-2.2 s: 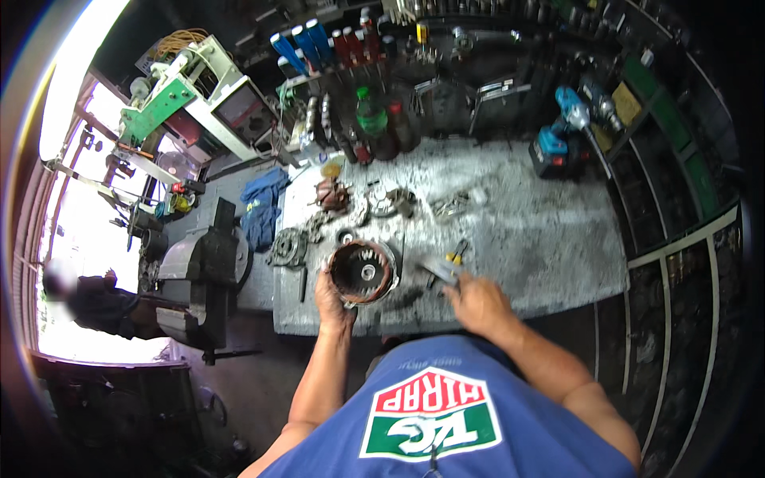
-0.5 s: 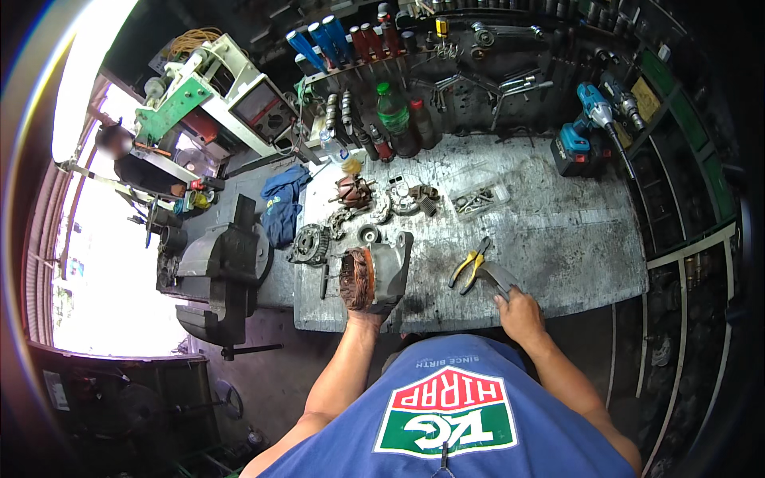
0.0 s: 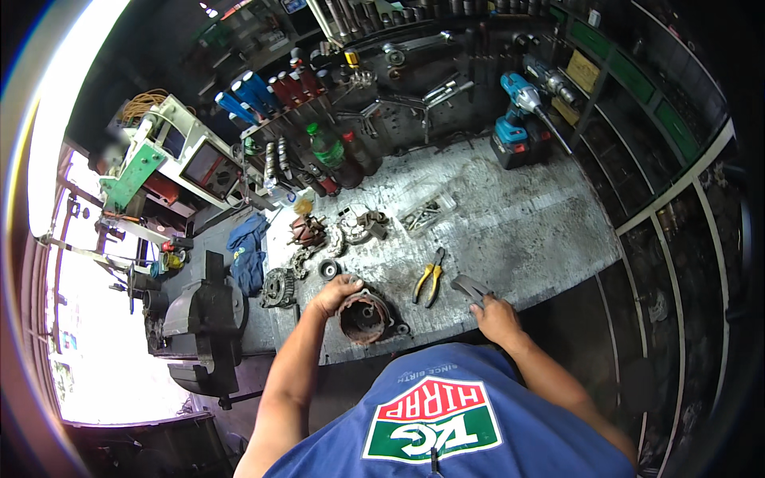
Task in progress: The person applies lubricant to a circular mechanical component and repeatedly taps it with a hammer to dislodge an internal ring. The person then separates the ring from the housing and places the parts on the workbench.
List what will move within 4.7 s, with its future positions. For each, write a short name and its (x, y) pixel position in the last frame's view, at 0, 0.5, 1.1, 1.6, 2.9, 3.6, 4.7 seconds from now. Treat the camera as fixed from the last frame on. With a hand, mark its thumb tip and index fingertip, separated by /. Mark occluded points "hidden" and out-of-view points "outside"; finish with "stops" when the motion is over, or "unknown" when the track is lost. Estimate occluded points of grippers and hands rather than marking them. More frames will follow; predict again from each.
round alternator housing with copper stator ring: (366, 317) (369, 305) (367, 294) (363, 285) (341, 278) (341, 278) (349, 300)
claw hammer with blue handle: (471, 288) (473, 290) (465, 281) (453, 291) (432, 294) (431, 297) (471, 294)
left hand: (360, 279)/(363, 286) (299, 287)/(301, 286) (352, 326)/(353, 326) (324, 288)/(343, 275) (306, 289)/(319, 267) (302, 293)/(316, 270) (323, 287)/(335, 277)
right hand: (473, 307)/(483, 303) (471, 308)/(481, 307) (467, 300)/(479, 300) (454, 311)/(464, 309) (430, 316)/(437, 304) (432, 320)/(435, 306) (471, 313)/(484, 312)

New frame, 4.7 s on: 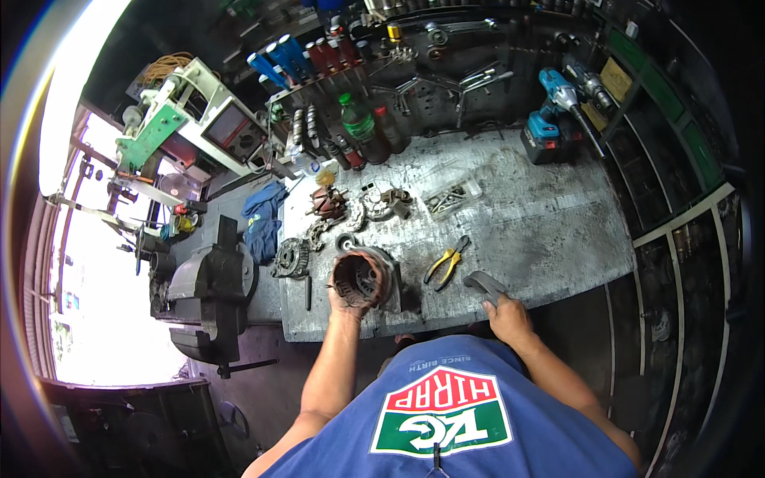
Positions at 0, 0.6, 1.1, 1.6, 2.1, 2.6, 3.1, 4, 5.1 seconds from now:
round alternator housing with copper stator ring: (363, 277) (384, 262) (390, 266) (392, 269) (387, 267) (372, 271) (371, 268) (363, 270) (375, 285)
claw hammer with blue handle: (486, 284) (484, 287) (485, 277) (467, 254) (457, 260) (500, 237) (438, 253) (554, 240) (492, 265)
left hand: (339, 262)/(352, 252) (334, 227)/(345, 238) (359, 262)/(366, 264) (353, 256)/(376, 250) (345, 255)/(365, 246) (331, 261)/(353, 250) (327, 262)/(347, 250) (322, 262)/(345, 248) (373, 247)/(376, 255)
right hand: (485, 304)/(497, 304) (483, 306)/(493, 306) (485, 299)/(495, 298) (467, 277)/(475, 271) (461, 281)/(468, 271) (465, 266)/(469, 253) (444, 275)/(452, 264) (471, 259)/(469, 248) (486, 283)/(496, 285)

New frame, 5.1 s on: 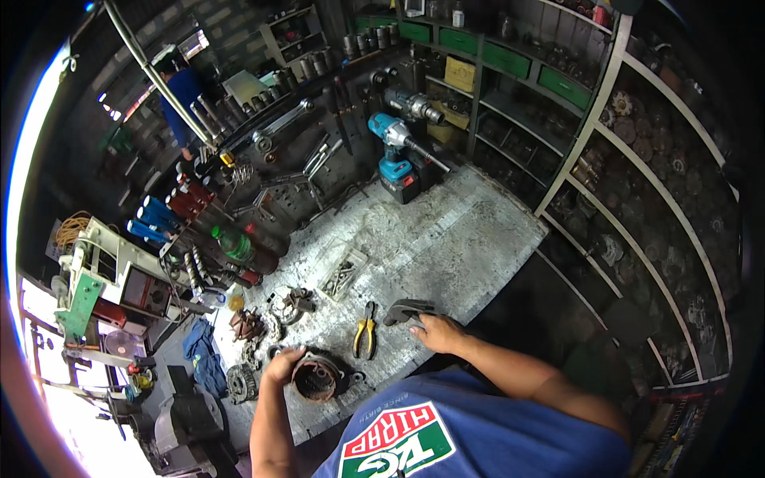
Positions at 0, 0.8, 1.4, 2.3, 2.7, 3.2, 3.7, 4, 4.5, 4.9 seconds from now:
round alternator housing with copper stator ring: (318, 378) (320, 369) (320, 369) (315, 356) (312, 351) (302, 355) (287, 357) stops
claw hammer with blue handle: (409, 311) (408, 318) (403, 312) (411, 307) (404, 311) (368, 344) (347, 352) (341, 348) (363, 347) (428, 295)
left hand: (302, 345)/(308, 350) (354, 395)/(350, 395) (353, 387)/(338, 396) (300, 373)/(299, 362) (288, 377)/(300, 356) (278, 373)/(290, 353) (262, 376)/(273, 353) stops
right hand: (412, 329)/(423, 324) (419, 331)/(430, 333) (413, 326)/(424, 328) (421, 321)/(430, 318) (416, 327)/(427, 330) (383, 359)/(386, 351) (367, 364)/(371, 352) (360, 361)/(359, 348) (366, 363)/(369, 350) (367, 353)/(358, 340)

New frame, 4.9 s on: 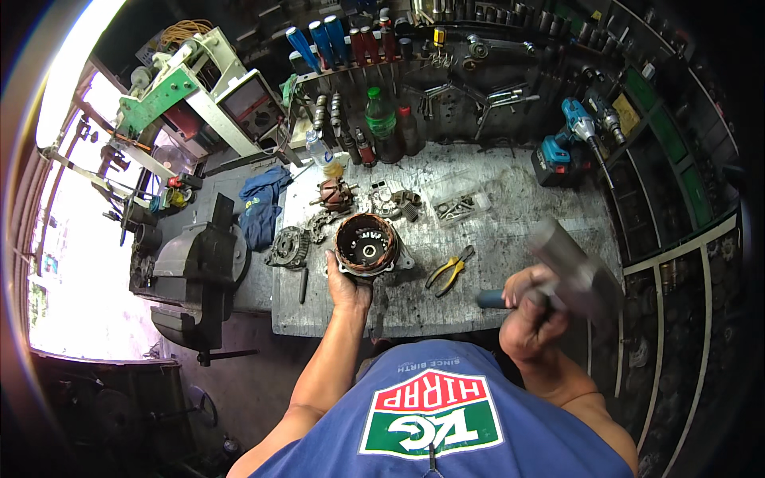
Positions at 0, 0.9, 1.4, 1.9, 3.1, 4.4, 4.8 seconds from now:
round alternator housing with copper stator ring: (367, 245) (360, 252) (372, 282) (395, 269) (385, 274) (381, 270) (384, 264)
claw hammer with blue handle: (574, 272) (445, 296) (478, 293) (465, 295) (451, 263) stops
left hand: (326, 250)/(349, 235) (322, 248)/(343, 232) (352, 245)/(372, 254) (367, 227)/(371, 240) (348, 256)/(369, 251) (344, 254)/(365, 249) (343, 252)/(364, 245)
right hand: (486, 290)/(484, 274) (449, 309)/(461, 303) (477, 312)/(488, 312) (467, 314)/(477, 314) (455, 281)/(462, 275) stops

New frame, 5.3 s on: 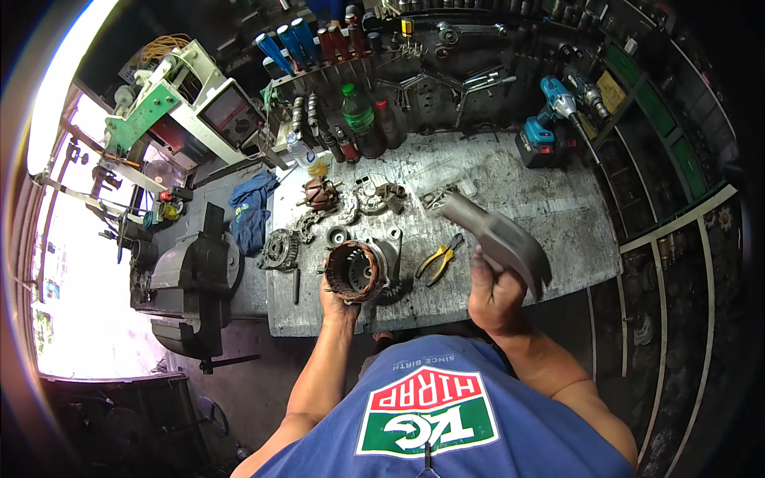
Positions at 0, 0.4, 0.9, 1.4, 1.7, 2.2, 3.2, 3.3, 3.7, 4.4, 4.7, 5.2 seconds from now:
round alternator housing with copper stator ring: (360, 270) (362, 270) (358, 264) hidden hidden hidden (371, 268) (371, 268) (371, 268) (371, 268) (358, 262) (361, 253)
claw hammer with blue handle: (498, 239) (428, 255) (450, 272) (525, 343) (507, 407) (421, 439) (478, 396) (488, 376) (488, 341) (484, 287) (478, 285) (443, 297)
left hand: (331, 260)/(344, 249) (330, 259)/(345, 249) (332, 250)/(344, 243) (509, 267)/(512, 272) (524, 297)/(524, 303) (514, 298)/(513, 304) (415, 223)/(422, 231) (376, 214)/(387, 221) (312, 278)/(316, 280) (377, 299)/(374, 301) (337, 288)/(339, 282) (332, 268)/(343, 260)
right hand: (461, 258)/(465, 238) (436, 273)/(441, 265) (453, 289)/(464, 290) (511, 357)/(514, 359) (493, 414)/(492, 417) (411, 440)/(408, 442) (467, 403)/(467, 408) (476, 386)/(479, 391) (489, 356)/(498, 354) (495, 300)/(502, 294) (486, 300)/(493, 296) (449, 313)/(457, 308)

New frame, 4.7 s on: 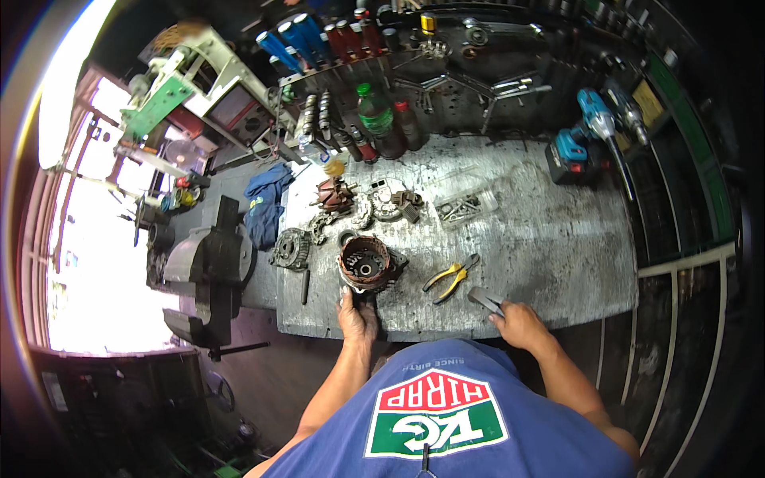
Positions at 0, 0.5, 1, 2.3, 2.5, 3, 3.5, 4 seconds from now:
claw hammer with blue handle: (486, 300) (448, 309) (443, 296) (446, 291) (425, 284) (442, 289) (428, 283) (492, 262)
left hand: (344, 287)/(347, 280) (341, 267)/(353, 259) (332, 259)/(354, 245) (322, 257)/(345, 240) (326, 259)/(348, 244) (319, 260)/(341, 243) (323, 259)/(344, 244) (333, 267)/(354, 260)
right hand: (492, 317)/(500, 312) (452, 327)/(461, 321) (444, 316)/(451, 304) (438, 303)/(447, 294) (432, 307)/(436, 294) (433, 307)/(442, 294) (435, 307)/(443, 296) (502, 285)/(511, 267)

